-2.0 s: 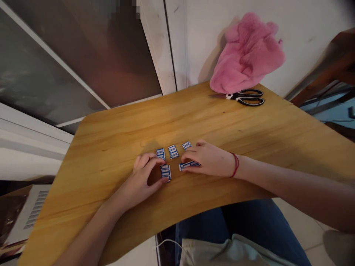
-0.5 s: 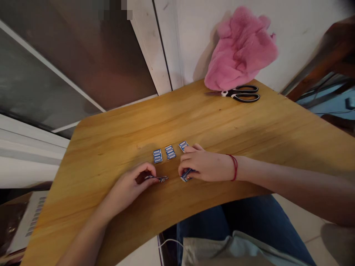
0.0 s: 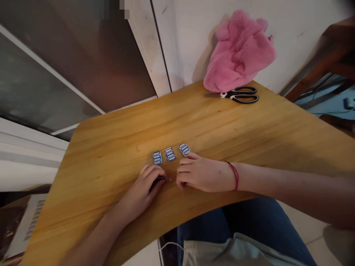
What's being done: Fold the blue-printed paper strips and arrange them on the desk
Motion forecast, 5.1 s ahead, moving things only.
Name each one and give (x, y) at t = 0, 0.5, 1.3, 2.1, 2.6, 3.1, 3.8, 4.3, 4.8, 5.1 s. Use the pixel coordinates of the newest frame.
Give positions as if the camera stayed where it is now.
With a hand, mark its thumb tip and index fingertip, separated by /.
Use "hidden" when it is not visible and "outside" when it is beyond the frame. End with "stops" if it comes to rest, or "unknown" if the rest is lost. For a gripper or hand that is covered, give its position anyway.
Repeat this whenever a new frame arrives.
blue-printed paper strip: (161, 179) (168, 180) (155, 175) (158, 174) (159, 172) (165, 170) (166, 173) (163, 173) (170, 172) hidden
long blue-printed paper strip: hidden hidden (176, 174) (173, 178) (188, 142) (181, 167) (186, 168) (185, 166) (183, 167) hidden
left hand: (163, 179)/(166, 179) (164, 184)/(173, 176) (161, 176)/(161, 171) (159, 174)/(164, 173) (156, 174)/(164, 172) (162, 173)/(170, 164) (163, 174)/(170, 164) (166, 172)/(160, 150) (162, 148)/(158, 136) (164, 144)/(164, 135)
right hand: (184, 182)/(182, 186) (181, 193)/(175, 195) (177, 175)/(164, 166) (176, 179)/(157, 167) (188, 146)/(178, 141) (183, 165)/(175, 166) (184, 175)/(174, 161) (180, 161)/(174, 142) (180, 141)/(174, 131) (175, 140)/(169, 132)

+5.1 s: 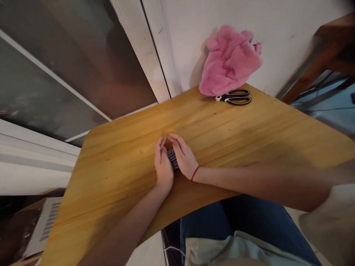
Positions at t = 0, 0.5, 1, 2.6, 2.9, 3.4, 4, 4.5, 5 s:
bunch of blue-printed paper strips: (173, 158) (168, 158) (172, 155) (180, 143) (186, 138) (188, 133) (189, 134) (187, 135) (193, 133)
left hand: (164, 146)/(163, 138) (161, 147)/(160, 138) (166, 145)/(164, 137) (164, 135)/(164, 127) (169, 126)/(168, 118) (164, 134)/(162, 129) (176, 148)/(168, 141) (169, 136)/(165, 135) (182, 145)/(178, 145)

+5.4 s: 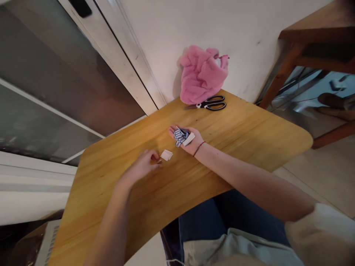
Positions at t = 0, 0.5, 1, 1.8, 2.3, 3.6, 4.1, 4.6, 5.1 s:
bunch of blue-printed paper strips: (183, 137) (194, 131) (187, 137) (197, 124) (195, 126) (197, 123) stops
left hand: (162, 162)/(157, 159) (168, 158)/(169, 151) (177, 132)/(171, 131) (181, 135)/(177, 130) (180, 138)/(178, 133) (182, 123)/(177, 122) (183, 131)/(178, 129) (184, 119)/(185, 118) (193, 129)/(191, 121)
right hand: (180, 129)/(177, 123) (191, 122)/(186, 116) (185, 127)/(179, 122) (196, 114)/(192, 108) (195, 116)/(190, 111) (199, 114)/(195, 108) stops

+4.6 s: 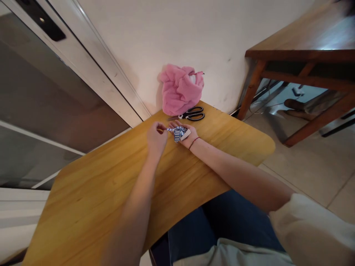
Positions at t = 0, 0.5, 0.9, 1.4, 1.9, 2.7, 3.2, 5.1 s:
bunch of blue-printed paper strips: (180, 134) (180, 134) (177, 137) (174, 143) (173, 141) (169, 141) (144, 144) (114, 137)
left hand: (165, 131)/(166, 130) (174, 140)/(173, 133) (173, 141)/(176, 136) (172, 137)/(173, 132) (172, 136)/(172, 137) (160, 147)/(160, 146) (126, 160)/(130, 168) (102, 150)/(105, 146)
right hand: (180, 125)/(176, 120) (179, 126)/(175, 121) (175, 129)/(171, 125) (170, 133)/(165, 131) (171, 133)/(168, 131) (170, 132)/(164, 127) (142, 138)/(138, 134) (110, 133)/(96, 129)

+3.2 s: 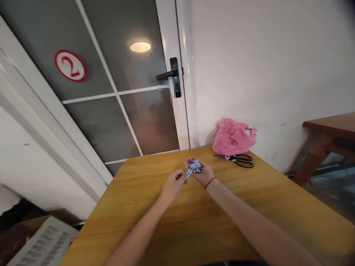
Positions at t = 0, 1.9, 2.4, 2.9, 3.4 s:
bunch of blue-printed paper strips: (195, 167) (183, 153) (183, 154) (177, 160) (176, 160)
left hand: (188, 172)/(186, 180) (179, 158)/(182, 157) (176, 155)/(179, 153) (170, 151)/(172, 149) (172, 151)/(176, 143)
right hand: (194, 162)/(194, 157) (181, 149)/(177, 144) (181, 151)/(178, 146) (177, 155)/(174, 149) (181, 145)/(174, 144)

